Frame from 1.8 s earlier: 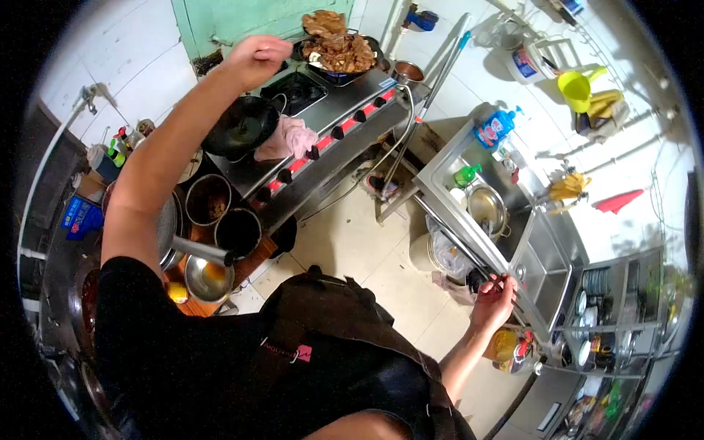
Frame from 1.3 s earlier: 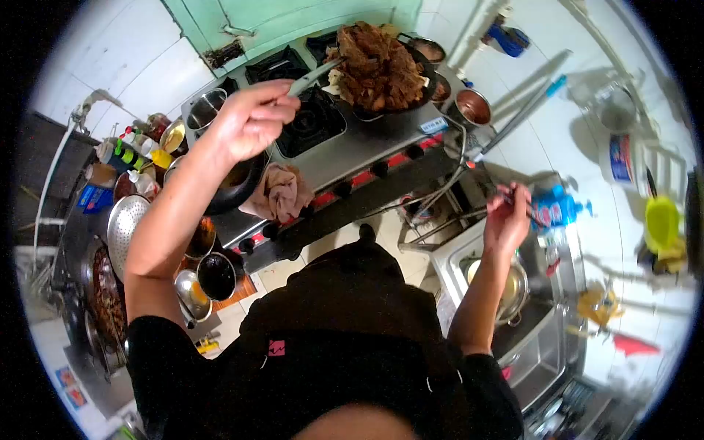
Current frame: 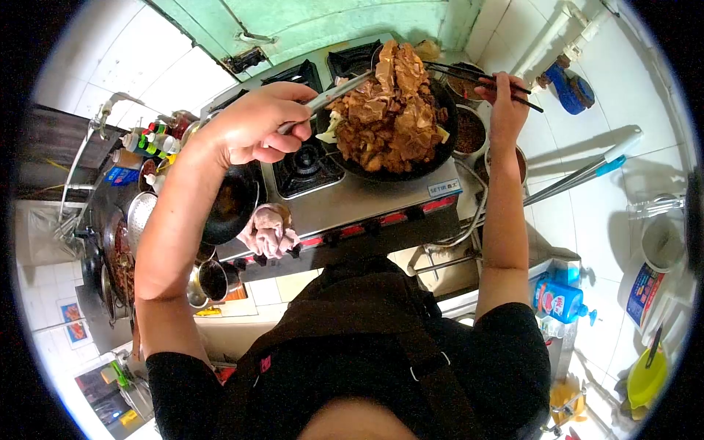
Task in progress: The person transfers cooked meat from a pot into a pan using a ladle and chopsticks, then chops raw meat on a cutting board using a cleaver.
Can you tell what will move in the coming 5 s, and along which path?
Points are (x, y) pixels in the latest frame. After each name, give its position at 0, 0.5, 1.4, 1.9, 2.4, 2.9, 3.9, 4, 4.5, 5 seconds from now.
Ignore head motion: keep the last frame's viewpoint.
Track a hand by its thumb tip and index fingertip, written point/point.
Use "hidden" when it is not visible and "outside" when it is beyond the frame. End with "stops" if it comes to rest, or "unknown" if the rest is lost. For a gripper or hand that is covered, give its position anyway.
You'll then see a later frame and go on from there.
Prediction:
long metal ladle: (354, 84) (355, 83) (352, 83) (343, 85) (320, 81) (320, 93) (323, 82) (304, 72) (321, 96) (333, 97)
pair of black chopsticks: (480, 80) (477, 71) (465, 69) (469, 60) (445, 60) (424, 71) (423, 79) (424, 75) (443, 59) (440, 58)
scoop of cooked brown meat: (398, 66) (400, 67) (384, 71) (375, 67) (347, 56) (359, 68) (376, 82) stops
left hand: (311, 114)/(327, 103) (326, 118)/(339, 104) (302, 112)/(313, 103) (286, 114)/(301, 106) (258, 127)/(274, 117) (265, 139)/(279, 125) (294, 155)/(298, 133) (281, 154)/(284, 133) (294, 177)/(295, 155) (296, 178)/(300, 155)
right hand: (501, 75)/(494, 75) (498, 66)/(492, 68) (491, 63)/(484, 63) (478, 48)/(473, 51) (466, 45)/(456, 52) (428, 50)/(427, 57) (437, 67)/(434, 68) (436, 63)/(433, 64) (462, 47)/(456, 50) (456, 42)/(453, 45)

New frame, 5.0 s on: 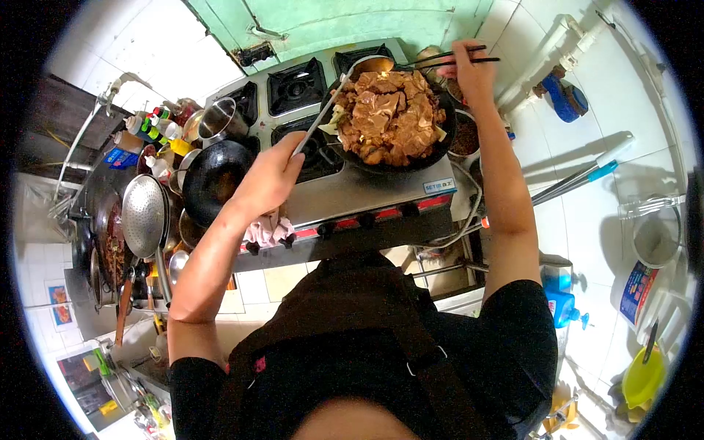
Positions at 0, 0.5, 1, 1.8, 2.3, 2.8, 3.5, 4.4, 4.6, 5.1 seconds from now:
long metal ladle: (342, 85) (320, 90) (219, 124) (104, 274) (109, 249) (111, 253) (113, 266) (109, 325) (113, 287) (135, 260)
pair of black chopsticks: (442, 59) (439, 77) (452, 84) (329, 120) (334, 137) (347, 130) (339, 69) (138, 220) (134, 246) (153, 246)
left hand: (301, 157)/(306, 136) (279, 166)/(280, 149) (195, 207)/(205, 187) (143, 352)/(137, 332) (142, 340)/(136, 318) (146, 345)/(140, 323) (153, 357)/(147, 335) (135, 358)/(130, 349) (129, 313)/(128, 311) (141, 281)/(145, 279)
right hand: (458, 45)/(455, 48) (458, 65)/(456, 69) (487, 89)/(479, 88) (327, 94)/(337, 103) (331, 117)/(342, 121) (349, 111)/(354, 121) (325, 62)/(332, 65) (132, 216)/(141, 211) (134, 247)/(136, 244) (154, 245)/(151, 246)

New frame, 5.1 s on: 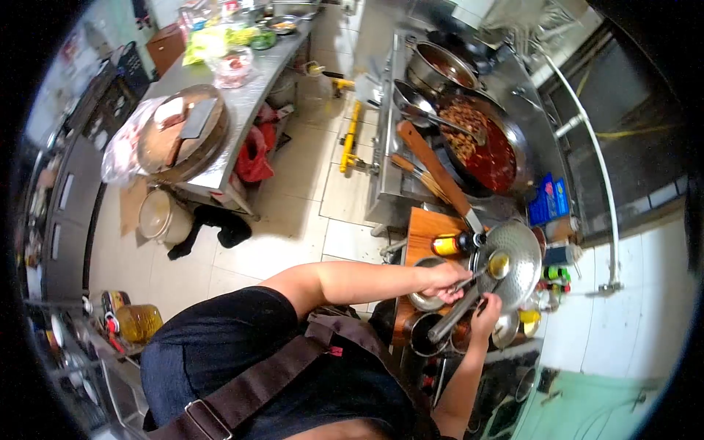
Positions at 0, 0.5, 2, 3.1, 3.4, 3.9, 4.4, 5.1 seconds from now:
cleaver with wooden handle: (195, 123) (195, 123) (195, 123) (188, 136) (180, 141) (164, 131) (161, 48) (161, 114)
raw chicken leg: hidden hidden hidden (155, 137) (154, 141) (152, 146) (149, 145) (145, 149)
left hand: (469, 276)/(467, 283) (327, 267)/(332, 263) unknown
right hand: (485, 302)/(487, 296) (503, 284)/(508, 272) unknown

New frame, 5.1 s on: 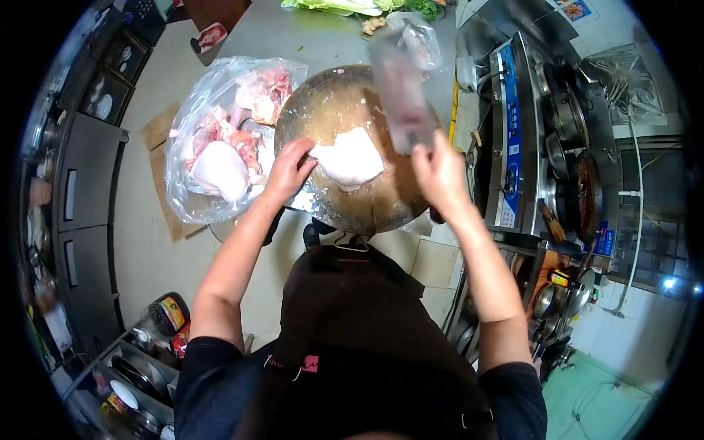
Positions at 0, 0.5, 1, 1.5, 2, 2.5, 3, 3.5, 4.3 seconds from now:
cleaver with wooden handle: (403, 99) (358, 130) (383, 134) (487, 59) (384, 135) (339, 149) (368, 127) (369, 140) (332, 118)
raw chicken leg: (350, 157) (338, 160) (344, 158) (344, 159) (339, 161) (322, 167) (330, 171) (325, 147) (316, 150)
left hand: (314, 162)/(312, 146) (313, 168)/(312, 148) (315, 158)/(318, 146) (312, 159)/(314, 147) (310, 159)/(313, 149) (288, 167)/(281, 151) (307, 179)/(308, 170) (313, 153)/(307, 159) (315, 166)/(307, 158)
right hand: (415, 150)/(420, 143) (383, 167)/(388, 165) (392, 166)/(392, 161) (442, 120)/(439, 128) (393, 167)/(399, 152) (362, 180)/(356, 159) (378, 160)/(391, 135) (386, 171)/(391, 159) (358, 142)/(360, 136)

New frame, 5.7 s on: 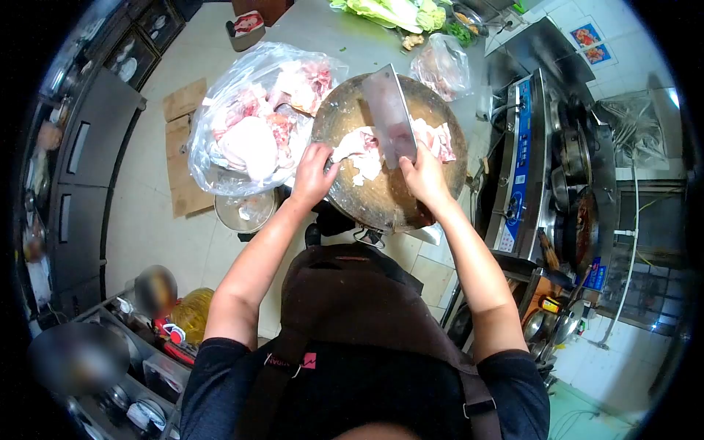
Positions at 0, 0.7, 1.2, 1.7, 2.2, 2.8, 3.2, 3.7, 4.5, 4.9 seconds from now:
cleaver with wooden handle: (391, 121) (377, 132) (353, 97) (382, 127) (351, 127) (434, 124) (394, 203) (402, 165) (383, 146) (401, 102)
raw chicken leg: (359, 151) (352, 152) (348, 149) (354, 152) (355, 149) (376, 150) (382, 143) (374, 155) stops
left hand: (335, 163)/(331, 153) (334, 166)/(334, 156) (338, 166)/(336, 159) (336, 165)/(336, 160) (338, 167)/(339, 162) (350, 160)/(350, 152) (360, 131)/(365, 120) (358, 178)/(356, 170) (365, 183)/(365, 176) (360, 184)/(361, 178)
right hand: (402, 157)/(410, 137) (392, 159)/(396, 148) (389, 128)/(394, 126) (386, 159)/(385, 152) (372, 160)/(372, 144) (426, 166)/(432, 150) (424, 234)/(426, 224) (424, 207)/(429, 195) (393, 178)/(392, 166) (418, 162)/(423, 153)

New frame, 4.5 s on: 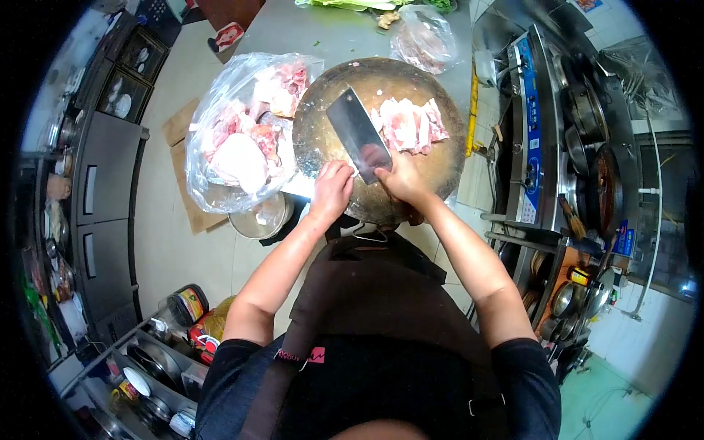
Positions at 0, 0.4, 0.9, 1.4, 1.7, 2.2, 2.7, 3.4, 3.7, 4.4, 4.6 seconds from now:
cleaver with wooden handle: (361, 139) (354, 92) (389, 131) (391, 189) (406, 174) (364, 139) (336, 128) (383, 189) (386, 162) (334, 133) (357, 124)
raw chicken leg: (351, 152) (353, 153) (357, 141) (355, 136) (350, 136) (345, 151) (347, 162) (348, 133) (337, 148) (330, 162) (341, 157)
left hand: (351, 179)/(349, 173) (347, 181)/(345, 175) (358, 178)/(357, 168) (344, 143)/(360, 120) (338, 158)/(337, 146) (342, 162)/(338, 152) (333, 167)/(329, 158) (336, 136)/(341, 122) (334, 156)/(328, 143) (330, 171)/(324, 160) (342, 170)/(338, 157)
right hand: (377, 170)/(375, 158) (387, 153)/(391, 142) (396, 176)/(392, 161) (419, 224)/(423, 211) (429, 208)/(430, 199) (393, 180)/(394, 165) (366, 159)/(368, 150) (415, 220)/(414, 204) (408, 199)/(410, 185) (358, 168)/(360, 160) (378, 171)/(378, 157)

